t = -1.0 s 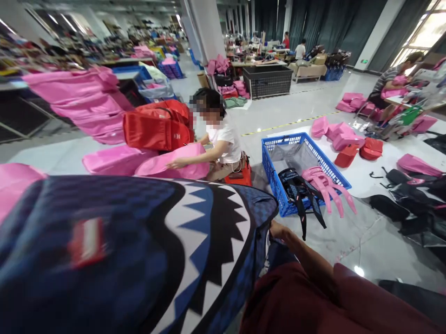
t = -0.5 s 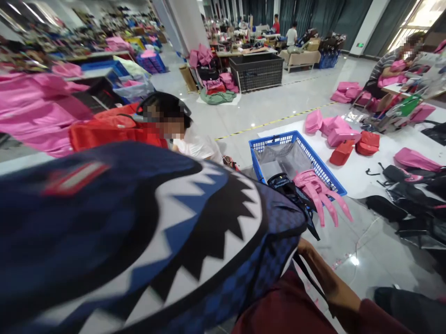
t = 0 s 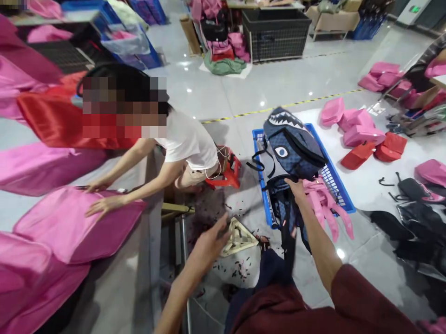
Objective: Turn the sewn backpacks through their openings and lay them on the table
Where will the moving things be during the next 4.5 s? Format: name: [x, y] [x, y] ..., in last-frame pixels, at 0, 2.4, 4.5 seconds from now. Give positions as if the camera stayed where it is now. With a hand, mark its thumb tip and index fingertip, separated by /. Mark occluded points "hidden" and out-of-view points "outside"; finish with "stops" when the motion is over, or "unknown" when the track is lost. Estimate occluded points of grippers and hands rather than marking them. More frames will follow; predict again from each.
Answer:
left hand: [229, 231]/[227, 213] outside outside
right hand: [284, 178]/[290, 180] outside/[219, 324] outside

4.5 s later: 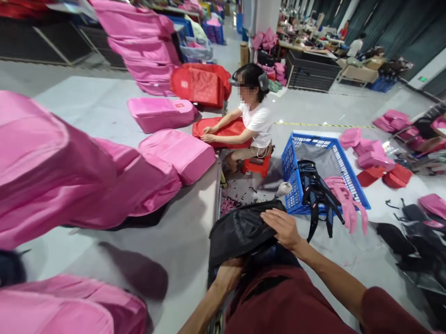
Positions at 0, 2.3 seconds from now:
blue backpack with black lining: [245, 234] [285, 194]
left hand: [244, 263]/[251, 257] [278, 165]/[269, 179]
right hand: [268, 231]/[259, 217] [303, 172]/[295, 183]

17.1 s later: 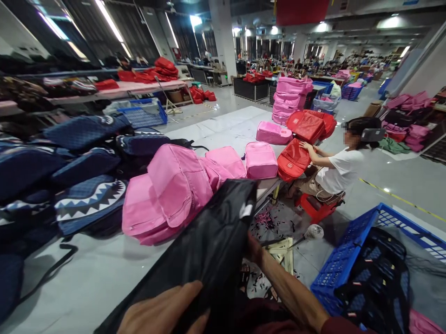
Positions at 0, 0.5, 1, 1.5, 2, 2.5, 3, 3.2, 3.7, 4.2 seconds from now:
blue backpack with black lining: [199, 260] [223, 229] [243, 205] [247, 214] [252, 223] [251, 225] [278, 236] [294, 255] [323, 235] [316, 225]

